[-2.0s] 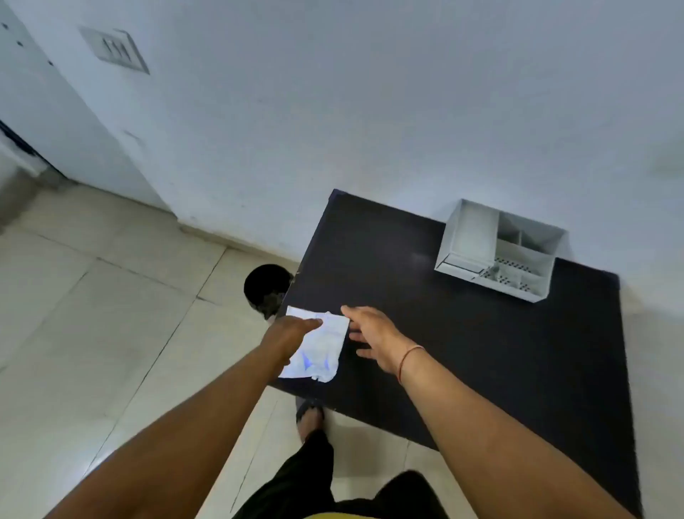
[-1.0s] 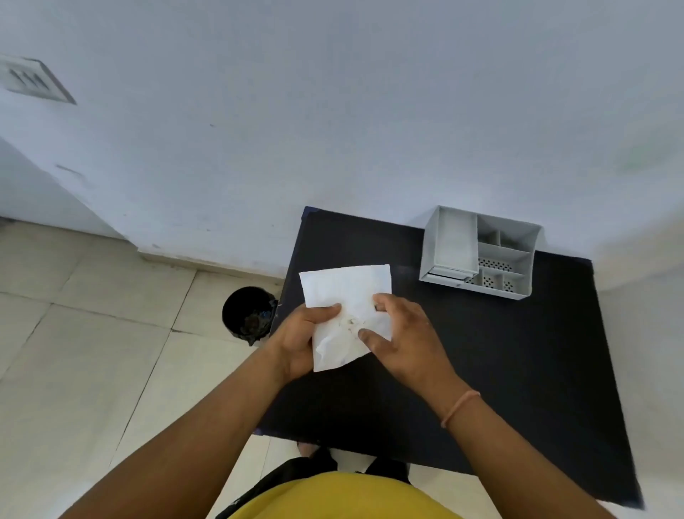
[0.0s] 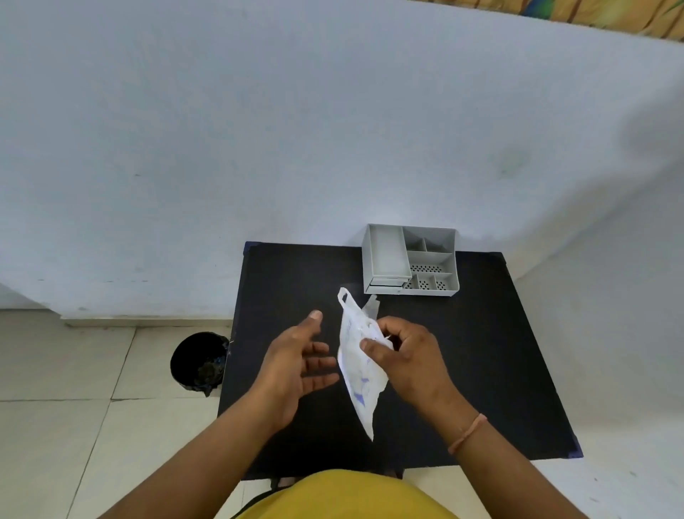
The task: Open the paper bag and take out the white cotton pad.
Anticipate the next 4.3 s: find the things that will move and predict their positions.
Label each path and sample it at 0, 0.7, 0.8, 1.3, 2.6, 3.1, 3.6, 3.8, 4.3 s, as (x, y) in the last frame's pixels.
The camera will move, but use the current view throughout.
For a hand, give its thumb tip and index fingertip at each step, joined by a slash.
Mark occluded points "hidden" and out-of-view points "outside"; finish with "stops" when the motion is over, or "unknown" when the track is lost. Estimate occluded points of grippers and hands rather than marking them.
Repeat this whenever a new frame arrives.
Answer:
white paper bag with blue print: (360, 362) (360, 382) (366, 381) (356, 384) (342, 392) (341, 402) (325, 379) (297, 377) (307, 387)
white cotton pad: hidden hidden hidden hidden hidden hidden (393, 396) (398, 379) (409, 355)
left hand: (320, 316)/(323, 330) (347, 353)/(356, 353) (346, 351)/(355, 348) (362, 355)/(371, 353) (315, 389)/(323, 375) (311, 368)/(323, 375) (279, 353)/(295, 366) (258, 358)/(265, 370) (329, 364)/(326, 355)
right hand: (364, 340)/(364, 338) (380, 365)/(383, 358) (388, 371)/(391, 364) (365, 374)/(352, 381) unknown

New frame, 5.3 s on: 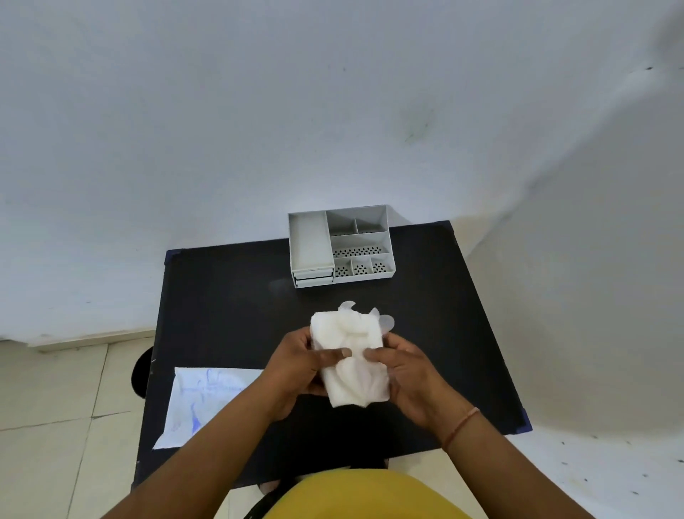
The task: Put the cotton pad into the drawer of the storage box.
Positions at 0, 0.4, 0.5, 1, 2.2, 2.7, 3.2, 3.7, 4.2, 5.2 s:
white cotton pad: (349, 356) (377, 332) (380, 329) (386, 326) (382, 330) (385, 341) (373, 341) (377, 345) (358, 338) (338, 336)
left hand: (350, 347)/(345, 334) (358, 334)/(360, 317) (363, 331)/(365, 314) (377, 326)/(377, 310) (350, 317)/(363, 319) (364, 358)/(360, 332) (352, 338)/(354, 326) (362, 346)/(359, 334) (342, 330)/(342, 320) (301, 281)/(304, 280)
right hand: (366, 350)/(363, 334) (398, 314)/(393, 293) (398, 313)/(391, 286) (417, 305)/(389, 310) (405, 334)/(393, 318) (409, 294)/(389, 314) (387, 341)/(376, 330) (402, 345)/(384, 329) (376, 351)/(363, 332) (339, 356)/(345, 340)

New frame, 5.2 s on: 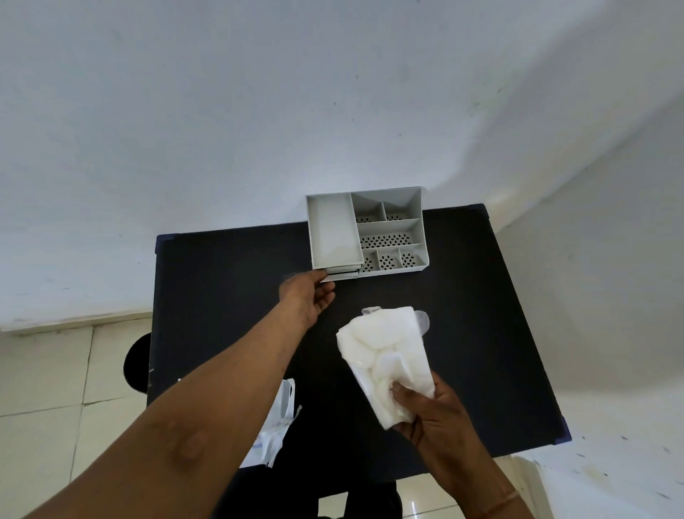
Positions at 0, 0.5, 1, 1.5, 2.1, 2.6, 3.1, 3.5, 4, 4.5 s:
white cotton pad: (387, 362) (394, 357) (383, 355) (349, 304) (341, 300) (344, 295) (335, 297) (327, 298) (329, 302) (333, 301)
small grey plastic drawer: (342, 275) (343, 274) (343, 298) stops
left hand: (325, 280)/(327, 277) (325, 277)/(327, 274) (330, 337)/(333, 333) (318, 309)/(325, 316) (321, 310)/(325, 297) (335, 307)/(324, 272) (324, 307)/(327, 272) (316, 309)/(322, 283) (319, 306)/(330, 286) (319, 309)/(329, 288)
right hand: (393, 391)/(393, 365) (399, 383)/(400, 360) (386, 376)/(387, 357) (350, 317)/(353, 306) (356, 312)/(357, 292) (365, 310)/(364, 293) (339, 313)/(336, 280) (322, 312)/(325, 274) (338, 308)/(328, 278) (353, 299)/(341, 286)

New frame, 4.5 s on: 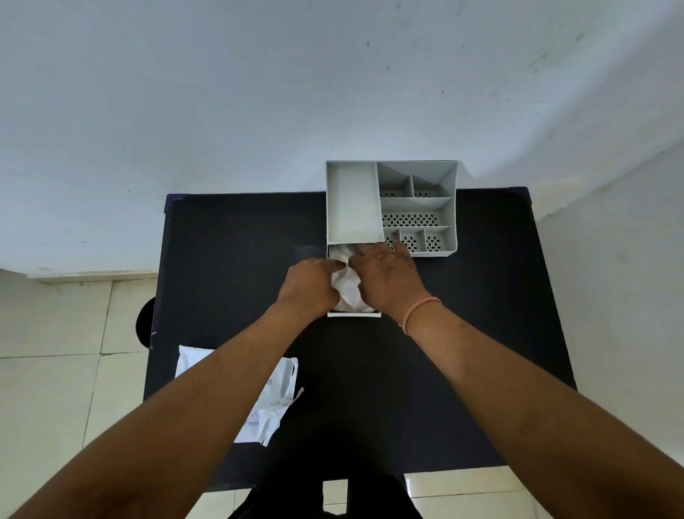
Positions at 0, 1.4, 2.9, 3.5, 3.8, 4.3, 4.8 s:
white cotton pad: (346, 281) (347, 277) (357, 277) (357, 275) (358, 276) (359, 273) (358, 267)
left hand: (330, 289)/(343, 266) (339, 291)/(337, 249) (354, 319)/(346, 272) (345, 314)/(350, 291) (347, 314)/(353, 290) (347, 319)/(358, 305) (351, 305)/(351, 296)
right hand: (368, 281)/(356, 266) (354, 290)/(353, 273) (381, 319)/(379, 291) (382, 332)/(379, 290) (390, 316)/(380, 292) (387, 319)/(377, 293) (378, 308)/(376, 280)

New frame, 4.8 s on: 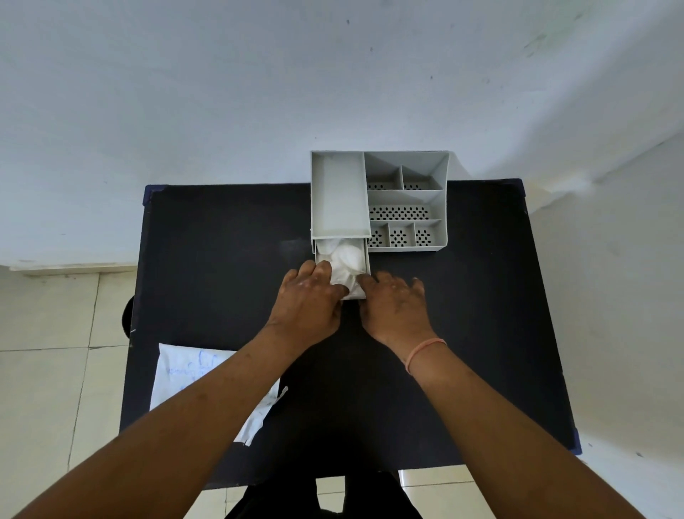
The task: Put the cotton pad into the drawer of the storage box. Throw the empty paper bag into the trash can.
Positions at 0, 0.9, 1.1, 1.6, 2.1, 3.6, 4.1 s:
white paper bag with blue print: (197, 370) (197, 370) (197, 370) (197, 370) (197, 370) outside outside
white cotton pad: (344, 263) (344, 248) hidden hidden hidden hidden hidden
small grey plastic drawer: (343, 270) (342, 254) (344, 250) (337, 248) (333, 251) hidden hidden
left hand: (336, 302)/(337, 293) (331, 259)/(342, 246) (329, 252)/(331, 242) (319, 260)/(316, 255) (289, 285)/(284, 276) outside outside
right hand: (364, 305)/(363, 277) (366, 270)/(360, 256) (366, 262)/(361, 254) (359, 258)/(358, 249) (332, 282)/(331, 277) outside outside

